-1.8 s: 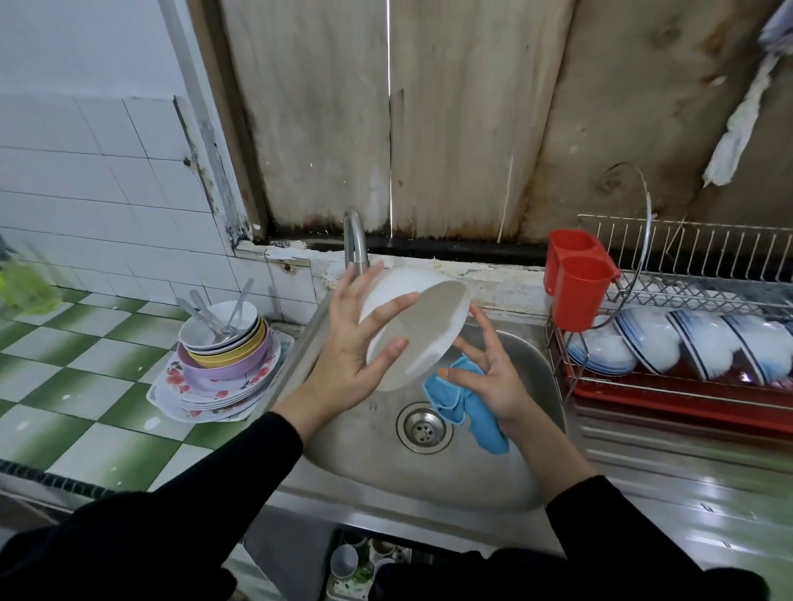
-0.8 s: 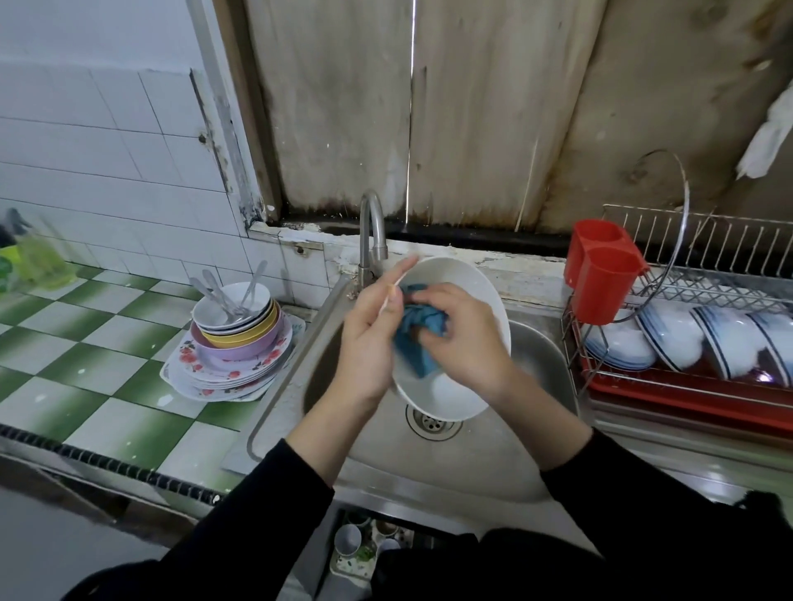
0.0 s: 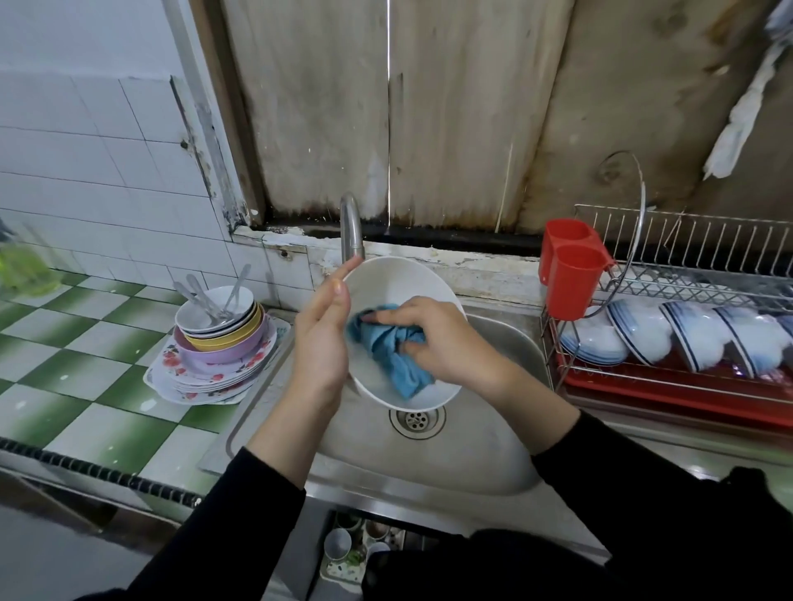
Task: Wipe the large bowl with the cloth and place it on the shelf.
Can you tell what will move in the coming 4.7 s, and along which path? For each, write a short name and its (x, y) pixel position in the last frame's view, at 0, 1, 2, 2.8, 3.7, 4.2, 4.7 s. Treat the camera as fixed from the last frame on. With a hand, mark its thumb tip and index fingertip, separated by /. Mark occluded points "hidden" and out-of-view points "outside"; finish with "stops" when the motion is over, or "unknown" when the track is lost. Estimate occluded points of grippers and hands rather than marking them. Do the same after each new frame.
large white bowl: (401, 333) (412, 323) (425, 346) (406, 345) (389, 341) (418, 330) (379, 332)
blue cloth: (393, 347) (407, 341) (399, 344) (399, 333) (391, 372) (373, 309) (383, 384)
left hand: (345, 278)/(367, 258) (353, 266)/(373, 247) (370, 283)/(392, 266) (364, 282)/(382, 269) (340, 275)/(362, 263) (340, 281)/(361, 260) (308, 269)/(336, 252)
right hand: (405, 347)/(360, 326) (382, 337)/(378, 325) (393, 356)/(368, 325) (398, 341)/(375, 318) (401, 377)/(373, 364) (364, 293)/(369, 270) (369, 390)/(332, 375)

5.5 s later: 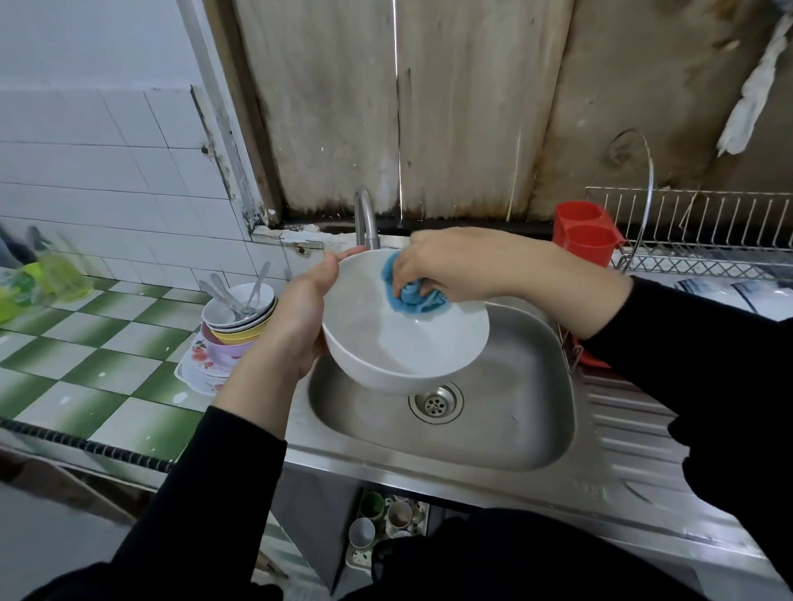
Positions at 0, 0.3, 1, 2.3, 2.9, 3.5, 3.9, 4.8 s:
large white bowl: (404, 322) (386, 310) (405, 307) (391, 329) (405, 338) (403, 330) (404, 322) (398, 275)
blue cloth: (413, 288) (414, 291) (381, 279) (412, 329) (461, 221) (399, 276) (420, 257) (451, 266)
left hand: (332, 250)/(371, 250) (314, 239)/(352, 235) (340, 253)/(365, 237) (342, 281)/(345, 266) (385, 317)/(379, 281) (377, 294)/(383, 268) (367, 283)/(371, 261) (336, 256)/(336, 234)
right hand: (428, 277)/(389, 291) (426, 286)/(396, 296) (379, 264)/(382, 245) (418, 373)/(385, 345) (434, 227)/(445, 194) (376, 285)/(380, 267) (396, 263)/(394, 253) (434, 266)/(443, 234)

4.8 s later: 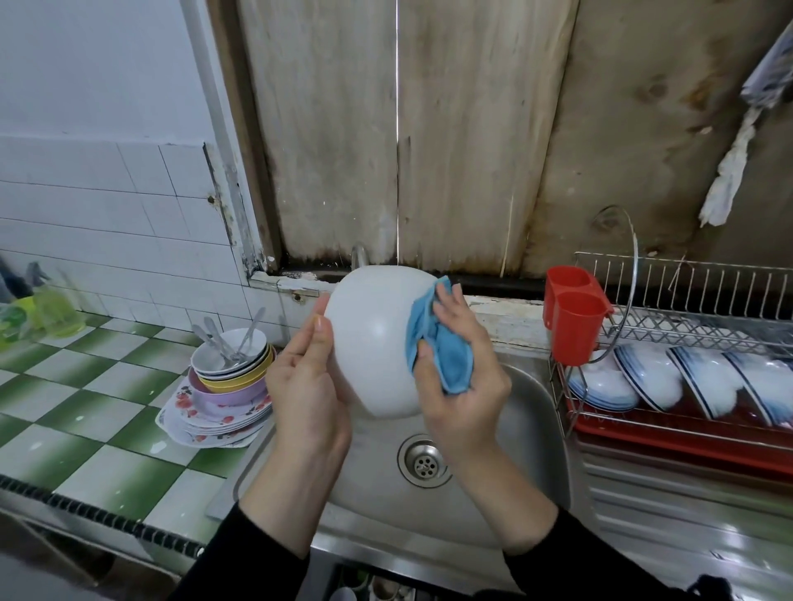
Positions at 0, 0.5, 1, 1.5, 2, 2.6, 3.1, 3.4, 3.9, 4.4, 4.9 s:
large white bowl: (387, 341) (411, 312) (389, 346) (402, 382) (397, 399) (385, 388) (383, 394) (374, 398) (363, 361) (360, 349) (402, 357)
blue cloth: (439, 338) (423, 393) (488, 350) (430, 360) (402, 384) (427, 354) (416, 356) (366, 373) (411, 384) (417, 390) (453, 320)
left hand: (326, 321)/(328, 298) (334, 303)/(341, 286) (305, 311)/(321, 284) (363, 334)/(378, 319) (357, 346)/(369, 330) (334, 347)/(344, 329) (335, 351)/(340, 331) (327, 349)/(332, 334) (301, 324)/(307, 312) (291, 319)/(300, 304) (341, 320)/(344, 300)
right hand: (422, 338)/(431, 306) (398, 402)/(414, 369) (483, 329)/(480, 331) (406, 372)/(405, 315) (385, 385)/(378, 353) (403, 325)/(399, 316) (388, 326)/(378, 317) (352, 389)/(345, 363) (397, 385)/(386, 361) (407, 377)/(398, 348) (423, 280)/(414, 276)

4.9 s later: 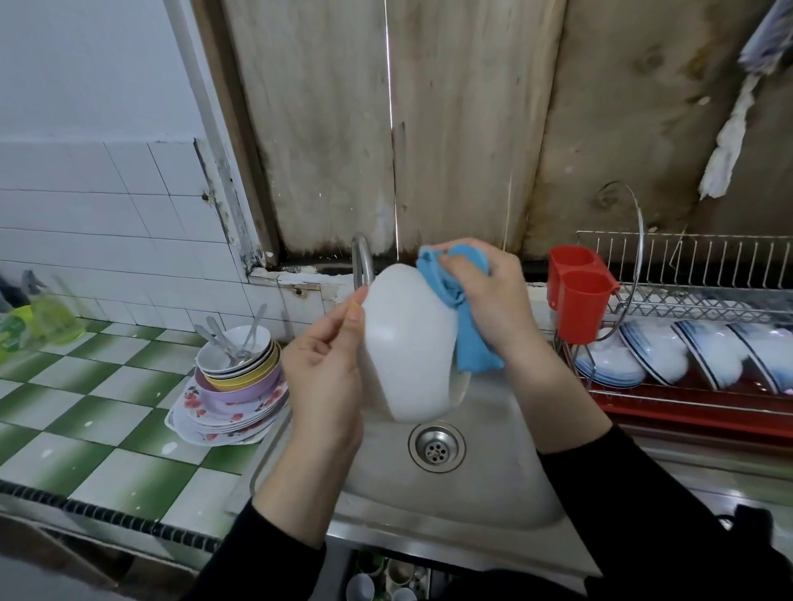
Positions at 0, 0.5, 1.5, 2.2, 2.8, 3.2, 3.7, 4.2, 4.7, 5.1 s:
large white bowl: (414, 343) (386, 305) (416, 372) (337, 382) (276, 388) (294, 402) (415, 398) (724, 458) outside outside
blue cloth: (463, 304) (444, 347) (485, 348) (312, 374) (306, 373) (293, 445) (586, 485) outside outside outside
left hand: (350, 310)/(352, 290) (312, 295)/(320, 274) (367, 320)/(374, 332) (289, 339)/(302, 313) (244, 346)/(273, 309) (266, 349)/(298, 320) (368, 344)/(381, 319) (633, 363)/(671, 387) outside outside
right hand: (431, 265)/(422, 262) (430, 337)/(438, 313) (461, 309)/(452, 318) (303, 377)/(292, 351) (314, 375)/(292, 341) (307, 443)/(267, 411) (617, 423)/(580, 410) (770, 562)/outside outside outside

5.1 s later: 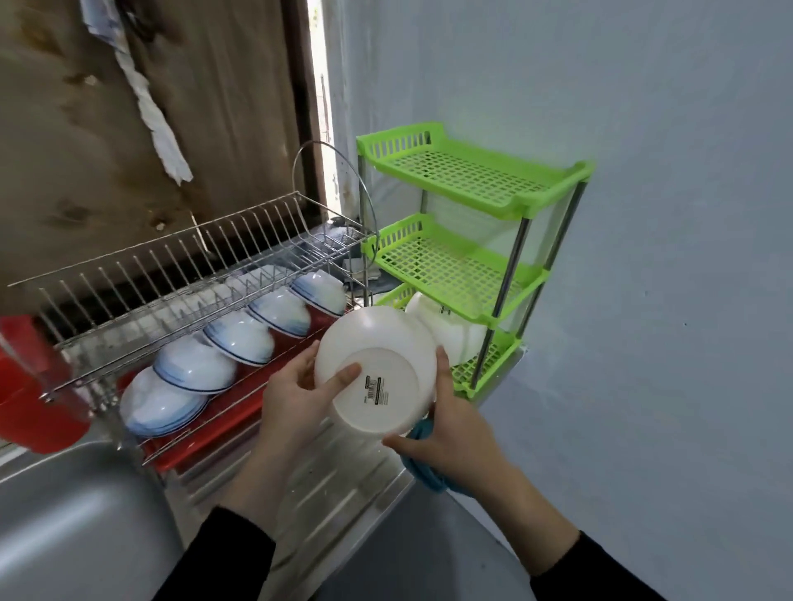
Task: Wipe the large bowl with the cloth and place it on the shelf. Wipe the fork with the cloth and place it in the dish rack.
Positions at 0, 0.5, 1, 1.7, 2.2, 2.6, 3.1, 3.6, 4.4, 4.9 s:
large white bowl: (375, 369) (404, 335) (432, 315) (434, 315) (436, 324) (436, 324) (436, 324) hidden hidden hidden
blue cloth: (428, 459) (425, 412) (426, 394) (422, 396) (410, 421) (338, 488) outside outside outside outside
left hand: (365, 367)/(327, 340) (398, 320)/(383, 313) (423, 304)/(402, 297) (426, 307)/(408, 301) (376, 371)/(372, 348) (277, 478)/(262, 441) outside outside outside outside
right hand: (381, 437)/(442, 338) (394, 377)/(460, 328) (418, 348)/(469, 332) (425, 353)/(464, 330) (405, 376)/(410, 365) (324, 451)/(327, 436) outside outside outside outside

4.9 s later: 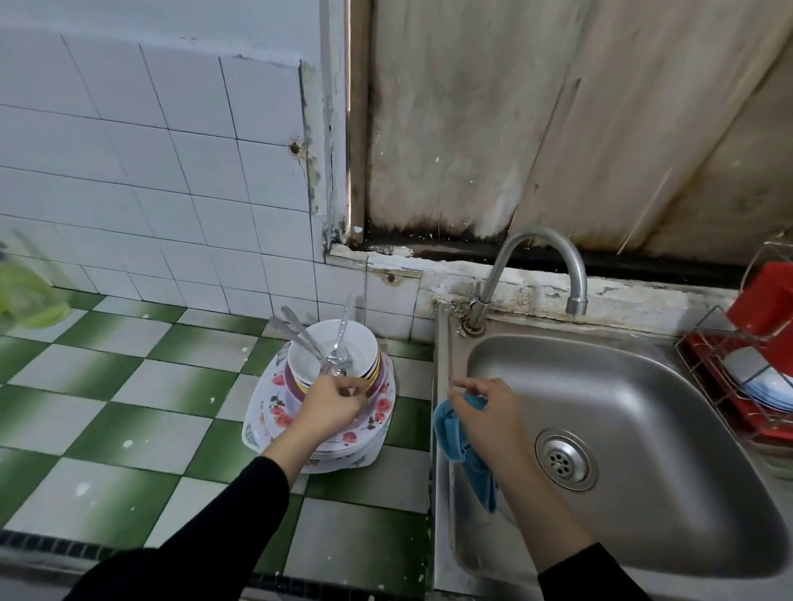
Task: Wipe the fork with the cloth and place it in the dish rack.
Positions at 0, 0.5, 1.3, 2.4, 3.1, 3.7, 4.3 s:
blue cloth: (461, 441) (433, 444) (407, 459) (450, 419) (511, 427) (449, 469) (476, 462)
metal fork: (339, 369) (351, 388) (413, 407) (385, 459) (399, 452) (459, 476) (432, 473)
left hand: (360, 394)/(368, 389) (350, 435)/(359, 414) (361, 485)/(380, 450) (327, 490)/(354, 472) (314, 501)/(339, 481) (370, 522)/(406, 517) (347, 513)/(377, 497)
right hand: (451, 387)/(452, 378) (435, 401)/(424, 406) (384, 452)/(409, 400) (436, 442)/(438, 397) (518, 390)/(540, 349) (469, 408)/(495, 398) (481, 400)/(508, 380)

